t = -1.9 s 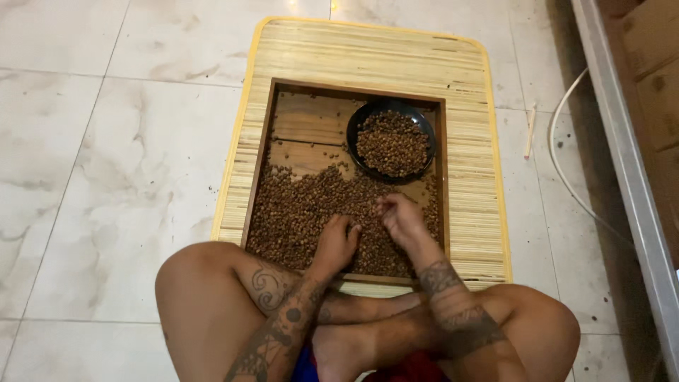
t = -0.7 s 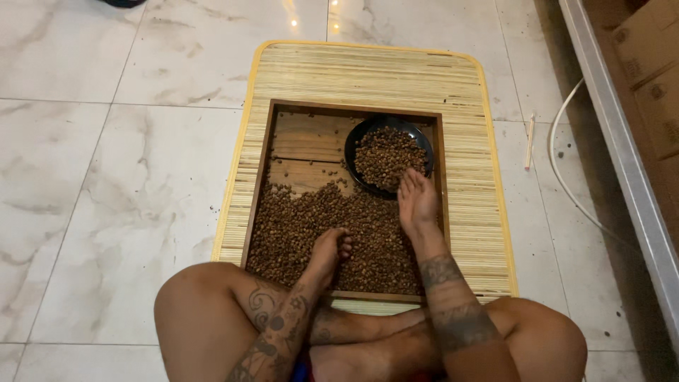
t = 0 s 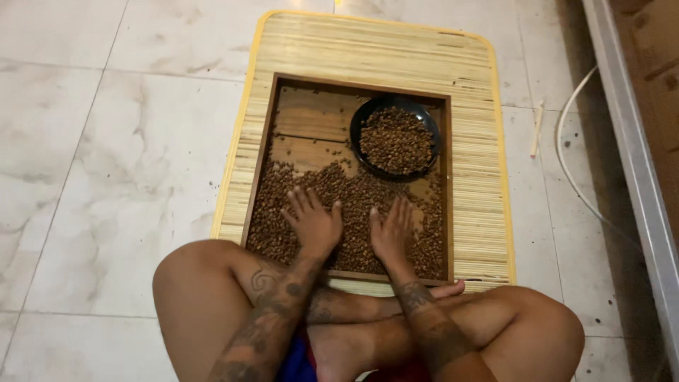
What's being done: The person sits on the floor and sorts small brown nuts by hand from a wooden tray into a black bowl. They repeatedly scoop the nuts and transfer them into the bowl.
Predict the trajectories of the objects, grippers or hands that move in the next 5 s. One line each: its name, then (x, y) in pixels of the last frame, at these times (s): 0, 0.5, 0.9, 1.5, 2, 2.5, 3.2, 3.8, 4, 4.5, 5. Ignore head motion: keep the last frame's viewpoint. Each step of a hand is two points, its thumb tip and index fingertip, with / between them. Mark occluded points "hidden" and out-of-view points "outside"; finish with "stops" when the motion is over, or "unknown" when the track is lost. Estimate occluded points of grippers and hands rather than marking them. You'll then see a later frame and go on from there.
small brown nuts: (355, 218) (355, 204) (363, 209) (360, 210) (363, 216) (380, 226) (401, 220) (370, 186) (375, 183) (375, 193) (369, 204)
left hand: (337, 202)/(309, 192) (355, 198)/(347, 180) (373, 223)/(357, 195) (354, 223)/(353, 214) (358, 221)/(352, 206) (375, 231)/(369, 217) (395, 213)/(388, 197) (363, 186)/(359, 179) (374, 183)/(373, 172) (372, 183)/(373, 187) (354, 204)/(361, 203)
right hand: (372, 210)/(398, 199) (364, 206)/(369, 193) (369, 221)/(371, 193) (367, 219)/(368, 208) (369, 218)/(373, 210) (398, 217)/(397, 213) (431, 199)/(428, 188) (383, 188)/(384, 178) (381, 188)/(382, 180) (379, 194)/(378, 189) (374, 211)/(376, 200)

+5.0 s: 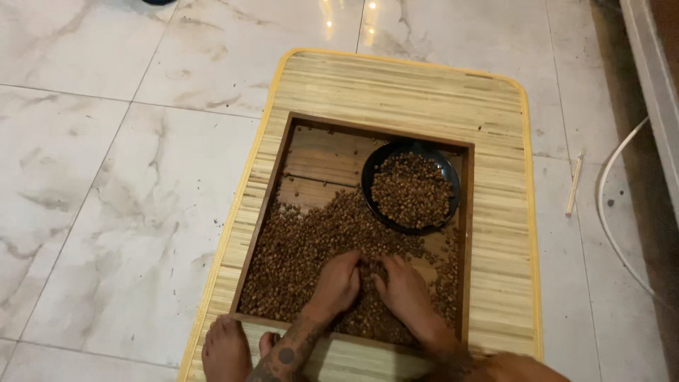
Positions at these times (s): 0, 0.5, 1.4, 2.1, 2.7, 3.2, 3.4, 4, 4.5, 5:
small brown nuts: (370, 265) (380, 256) (376, 255) (378, 263) (379, 253) (402, 233) (372, 255) (371, 265) (367, 255) (371, 260)
left hand: (352, 267)/(361, 266) (371, 255)/(366, 262) (373, 254)/(369, 242) (370, 264)/(370, 260) (361, 241)/(373, 237) (395, 214)/(381, 202) (334, 215)/(326, 201) (265, 234)/(259, 222) (356, 255)/(353, 232) (364, 263)/(367, 253)
right hand: (375, 276)/(379, 261) (393, 248)/(388, 257) (380, 268)/(386, 255) (389, 266)/(392, 263) (398, 251)/(394, 249) (437, 224)/(437, 217) (405, 245)/(402, 238) (375, 269)/(373, 260) (375, 267)/(376, 255) (380, 264)/(379, 262)

